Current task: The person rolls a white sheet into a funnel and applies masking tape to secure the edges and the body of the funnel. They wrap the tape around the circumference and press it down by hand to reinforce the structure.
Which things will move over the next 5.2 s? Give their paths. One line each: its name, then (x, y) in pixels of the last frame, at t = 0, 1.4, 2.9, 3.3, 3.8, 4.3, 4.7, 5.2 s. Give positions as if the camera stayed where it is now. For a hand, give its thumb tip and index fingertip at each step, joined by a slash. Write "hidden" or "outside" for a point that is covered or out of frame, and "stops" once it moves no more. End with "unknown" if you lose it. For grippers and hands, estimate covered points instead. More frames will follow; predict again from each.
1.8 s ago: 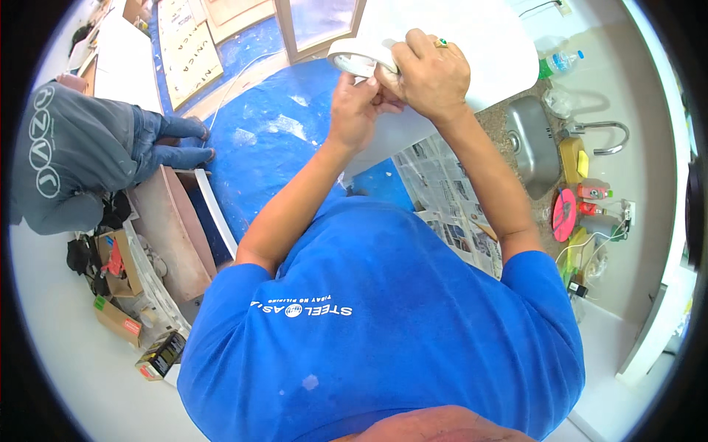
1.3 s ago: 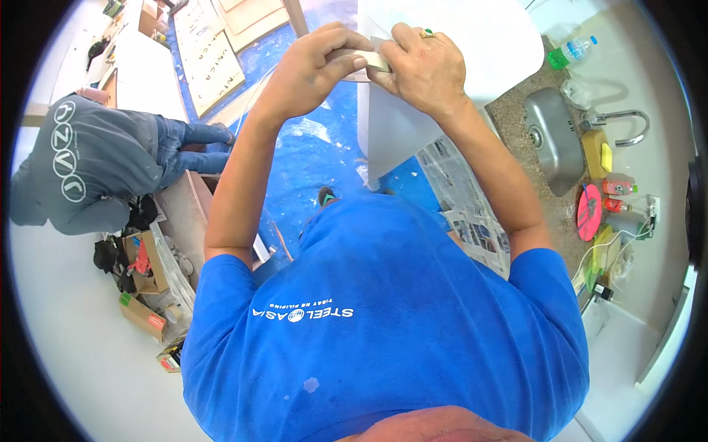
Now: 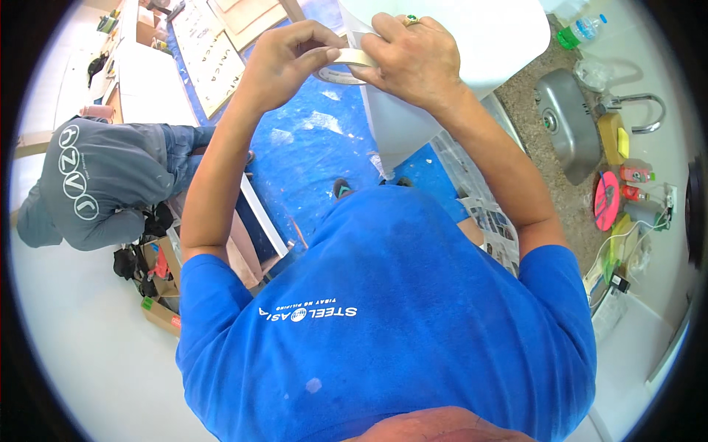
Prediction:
roll of masking tape: (347, 65) (348, 71) (347, 66) (343, 63) (347, 62) (345, 54) (345, 54) (350, 51)
rolled white sheet: (448, 69) (429, 36) (448, 45) (446, 41) (440, 40) (432, 31) (410, 29) (412, 34)
left hand: (334, 51)/(336, 50) (318, 60)/(327, 61) (314, 56)/(309, 51) (308, 55)/(307, 49) (313, 48)/(316, 44) (280, 58)/(290, 56) (263, 59)/(271, 55) (269, 76)/(249, 52)
right hand: (358, 71)/(374, 48) (361, 75)/(380, 56) (355, 72)/(380, 54) (351, 64)/(379, 51) (355, 64)/(382, 49) (360, 57)/(390, 44) (359, 46)/(393, 43) (367, 41)/(397, 44)

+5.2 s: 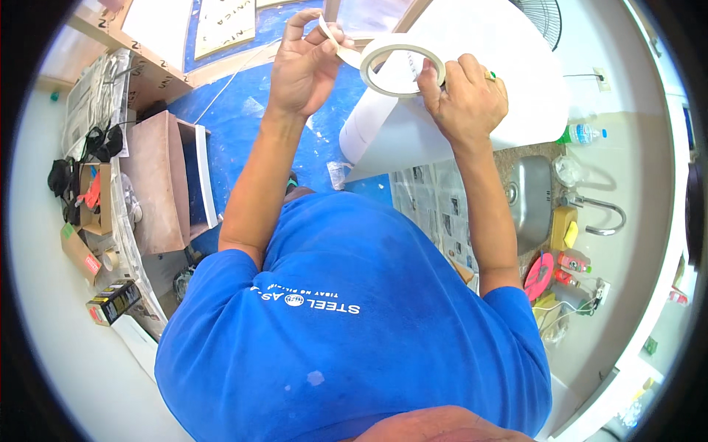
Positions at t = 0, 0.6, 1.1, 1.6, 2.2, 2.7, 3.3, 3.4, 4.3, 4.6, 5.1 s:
roll of masking tape: (403, 66) (400, 67) (401, 71) (353, 50) (378, 149) (364, 144) (371, 104) (373, 89) (388, 23) (389, 23) (402, 19)
rolled white sheet: (465, 83) (465, 88) (465, 90) (478, 97) (459, 111) (460, 96) (473, 89) (471, 85) (460, 87) (452, 91) (451, 93)
left hand: (321, 47)/(316, 13) (307, 51)/(306, 38) (341, 82)/(359, 34) (289, 82)/(321, 61) (369, 170)/(368, 160) (346, 168)/(349, 154) (348, 115)/(365, 112) (356, 94)/(373, 90) (410, 58)/(424, 55) (407, 56)/(429, 52) (405, 58)/(426, 47)
right hand: (423, 66)/(446, 83) (423, 68)/(446, 86) (422, 66)/(445, 82) (414, 68)/(443, 88) (439, 81)/(450, 68) (453, 68)/(460, 67) (427, 27)/(432, 25) (424, 22)/(431, 21) (444, 16)/(444, 10) (447, 37)/(442, 24) (432, 52)/(436, 22)

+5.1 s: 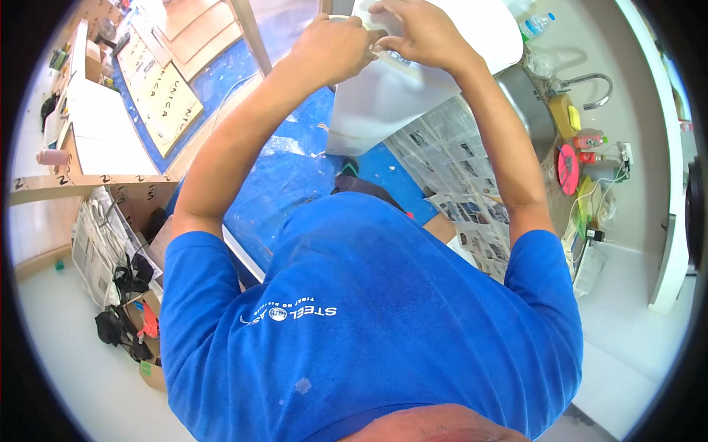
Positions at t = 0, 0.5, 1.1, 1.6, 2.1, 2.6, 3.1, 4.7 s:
roll of masking tape: (343, 24) (346, 26) (316, 32) (358, 39) (334, 42) (341, 40) (343, 19) (334, 10)
rolled white sheet: (423, 66) (421, 63) (422, 36) (421, 29) (415, 32) (417, 35) (419, 51) (391, 46)
left hand: (367, 56)/(377, 37) (365, 58)/(384, 39) (313, 36)/(313, 14) (343, 77)/(350, 58) (324, 61)/(346, 37) (363, 22)/outside outside (363, 3)/outside
right hand: (389, 41)/(377, 13) (397, 33)/(377, 9) (382, 18)/outside (372, 11)/(379, 2) (386, 11)/(384, 1) (385, 13)/(386, 1) (362, 63)/(375, 50) (370, 53)/(369, 58)

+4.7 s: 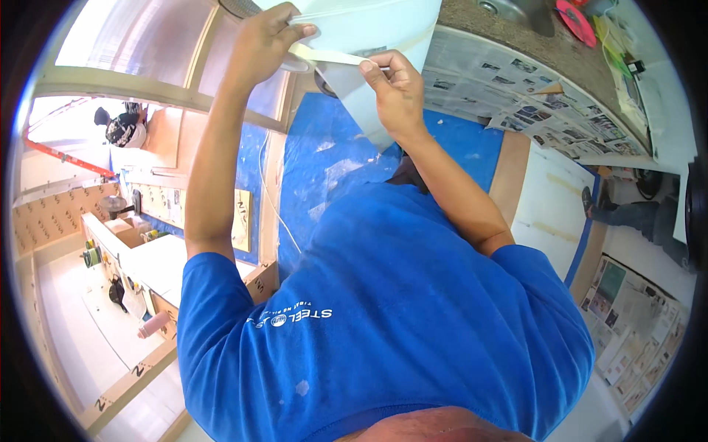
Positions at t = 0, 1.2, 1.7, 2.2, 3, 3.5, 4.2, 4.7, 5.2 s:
roll of masking tape: (293, 55) (304, 64) (310, 57) (311, 54) (281, 54) (260, 56) (231, 16) outside outside
rolled white sheet: (371, 44) (365, 31) (362, 30) (361, 26) (370, 68) (344, 5) outside outside outside
left hand: (310, 29)/(300, 27) (328, 43)/(304, 20) (330, 30)/(297, 17) (332, 32)/(298, 15) (336, 24)/(314, 5) (262, 61)/(259, 40) (231, 31)/(220, 27) (235, 12)/outside (213, 9)/outside
right hand: (361, 65)/(362, 69) (385, 42)/(393, 42) (357, 49)/(374, 17) (348, 31)/(355, 2) (355, 27)/(380, 15) (325, 33)/(353, 18) (312, 40)/(331, 25) (317, 40)/(342, 28) (316, 69)/(335, 57)

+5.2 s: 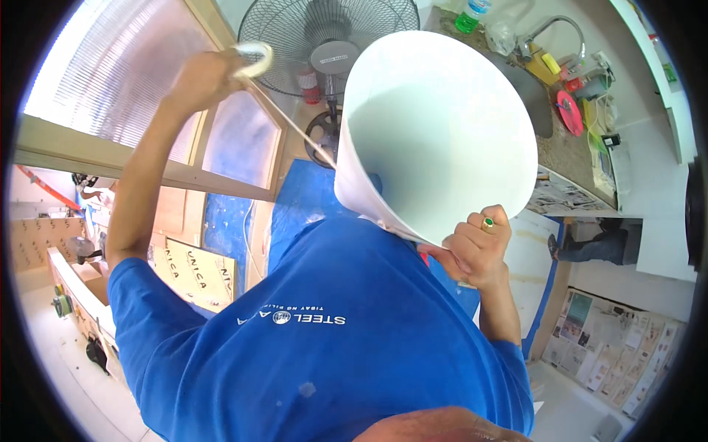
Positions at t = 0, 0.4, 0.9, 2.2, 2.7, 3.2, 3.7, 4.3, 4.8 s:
roll of masking tape: (248, 60) hidden hidden hidden (494, 220) hidden hidden (453, 203) (472, 207)
rolled white sheet: (434, 135) (422, 171) (455, 170) (449, 173) (448, 147) (440, 156) (414, 142) (389, 113) (398, 116)
left hand: (252, 89)/(249, 67) (326, 73)/(331, 65) (424, 66)/(420, 64) (533, 205)/(525, 201) (496, 256)/(512, 239) (506, 253)/(494, 237) (506, 252)/(504, 234) (401, 160)/(440, 143) (430, 154)/(483, 145)
right hand: (426, 248)/(457, 254) (440, 285)/(456, 287) (423, 281)/(431, 280) (343, 196)/(348, 191) (355, 165)/(377, 158) (354, 163)/(377, 163) (350, 175)/(372, 174) (381, 141)/(410, 127) (395, 144)/(419, 127)

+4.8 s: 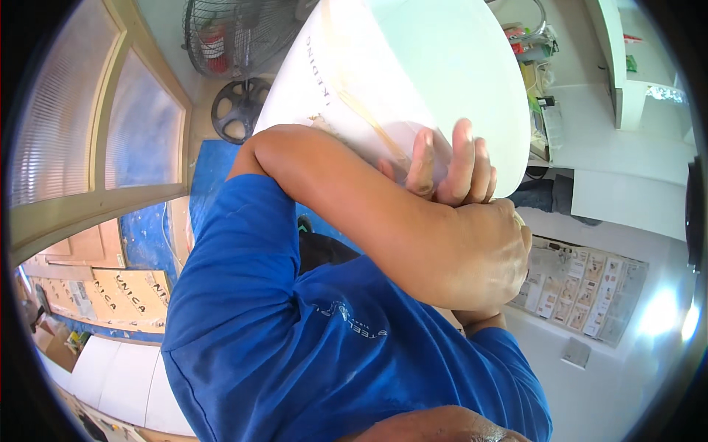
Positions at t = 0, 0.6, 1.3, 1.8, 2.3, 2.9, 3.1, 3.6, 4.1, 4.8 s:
roll of masking tape: (518, 223) hidden hidden (267, 179) (354, 105) (287, 86) (293, 90) (401, 94) (345, 143) (283, 205)
rolled white sheet: (404, 94) (394, 83) (388, 119) (415, 203) (415, 191) (405, 159) (420, 168) (445, 186) (462, 182) (430, 169)
left hand: (466, 156)/(519, 146) (465, 278)/(491, 266) (462, 288)/(484, 278) (287, 204)/(296, 171) (356, 115)/(332, 98) (307, 119)/(299, 85) (311, 131)/(313, 95) (388, 101)/(384, 79) (407, 130)/(409, 118) (297, 169)/(285, 121)
right hand: (395, 131)/(438, 113) (425, 273)/(440, 225) (370, 162)/(399, 140) (392, 220)/(406, 188) (401, 199)/(395, 141) (401, 184)/(414, 145) (429, 227)/(446, 196) (442, 239)/(447, 215) (453, 246)/(462, 222) (443, 234)/(448, 204)

